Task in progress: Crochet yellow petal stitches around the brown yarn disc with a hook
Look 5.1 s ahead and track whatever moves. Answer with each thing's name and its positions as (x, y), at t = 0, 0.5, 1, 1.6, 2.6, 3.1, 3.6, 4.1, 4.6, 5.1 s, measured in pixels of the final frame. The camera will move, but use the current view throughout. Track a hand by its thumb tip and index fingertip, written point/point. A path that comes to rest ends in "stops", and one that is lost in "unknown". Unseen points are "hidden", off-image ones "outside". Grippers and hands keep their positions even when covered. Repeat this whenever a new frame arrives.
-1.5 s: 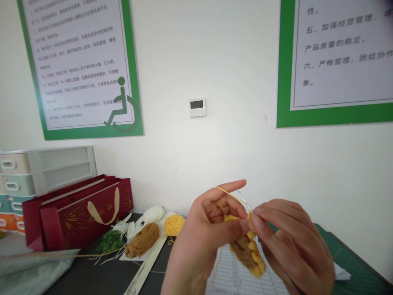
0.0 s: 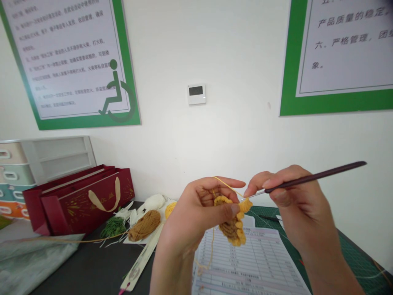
dark-handled crochet hook: (305, 179) (304, 182) (298, 243) (315, 221) (278, 175) (292, 232) (275, 181) (293, 235) (270, 183) (307, 224)
brown crocheted disc with yellow petals: (232, 222) (232, 222) (228, 218) (241, 209) (231, 211) (247, 227) (239, 230) (252, 243) (238, 227) (254, 237)
left hand: (248, 210)/(245, 186) (247, 210)/(245, 188) (248, 205)/(241, 184) (260, 200)/(227, 164) (253, 200)/(235, 166) (260, 208)/(250, 171) (255, 219)/(253, 184) (261, 225)/(264, 180) (256, 218)/(253, 183) (264, 219)/(253, 173)
right hand: (272, 187)/(268, 187) (273, 195)/(267, 194) (254, 207)/(247, 219) (261, 201)/(264, 196) (265, 176)/(263, 193) (258, 202)/(258, 210) (272, 178)/(265, 194) (266, 213)/(270, 223) (267, 180)/(264, 196) (266, 205)/(268, 205)

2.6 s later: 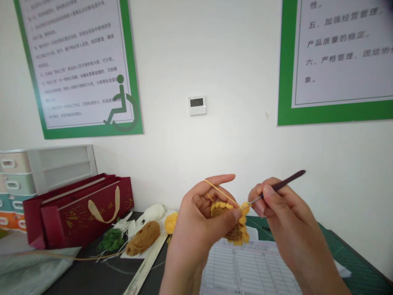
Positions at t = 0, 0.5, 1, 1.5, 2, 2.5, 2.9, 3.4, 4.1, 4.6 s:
dark-handled crochet hook: (276, 187) (293, 246) (273, 193) (292, 249) (269, 195) (306, 238) (280, 194) (299, 196) (315, 250) (313, 223)
brown crocheted disc with yellow petals: (232, 224) (248, 240) (240, 244) (254, 257) (239, 241) (255, 251) (238, 242) (231, 236) stops
left hand: (253, 212)/(235, 178) (260, 220)/(250, 183) (255, 232)/(253, 196) (261, 239)/(263, 191) (256, 231)/(253, 195) (264, 233)/(253, 184) (255, 235)/(244, 182) (254, 231)/(241, 188) (252, 226)/(239, 189) (255, 228)/(241, 192)
right hand: (264, 188)/(263, 205) (259, 214)/(258, 223) (270, 190)/(265, 206) (267, 225)/(269, 236) (266, 192)/(264, 208) (266, 217)/(268, 218) (271, 200)/(263, 203) (275, 205)/(269, 209) (267, 236)/(260, 244) (276, 225)/(263, 223)

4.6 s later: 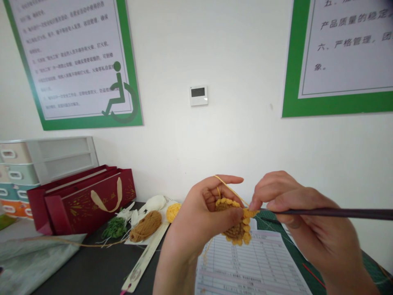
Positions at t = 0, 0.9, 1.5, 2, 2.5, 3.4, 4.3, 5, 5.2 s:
dark-handled crochet hook: (322, 212) (294, 243) (282, 234) (274, 180) (313, 229) hidden (278, 183) (277, 178) (275, 179)
brown crocheted disc with yellow petals: (234, 222) (231, 208) (235, 207) (240, 213) (254, 238) (261, 248) (243, 219) (245, 214) (244, 213)
left hand: (258, 217)/(244, 182) (250, 197)/(226, 165) (249, 185)/(230, 162) (258, 199)/(242, 172) (264, 216)/(261, 181) (270, 225)/(269, 185) (261, 206)/(248, 175) (259, 200)/(250, 179) (256, 196)/(249, 178)
right hand: (281, 214)/(268, 211) (253, 203)/(248, 208) (253, 200)/(253, 205) (264, 175)/(265, 197) (266, 206)/(267, 214) unknown

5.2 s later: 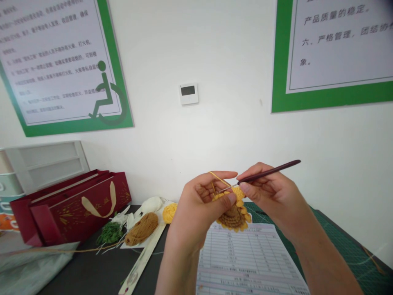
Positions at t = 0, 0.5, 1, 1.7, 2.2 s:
dark-handled crochet hook: (261, 175) (270, 180) (268, 182) (272, 185) (269, 184)
left hand: (243, 193)/(238, 176) (246, 192)/(240, 175) (244, 192)/(240, 175) (244, 203)/(234, 171) (244, 206)/(233, 170)
right hand: (239, 184)/(241, 182) (240, 189)/(247, 189) (238, 189)/(245, 189) (238, 187)/(247, 188) (240, 185)/(248, 185)

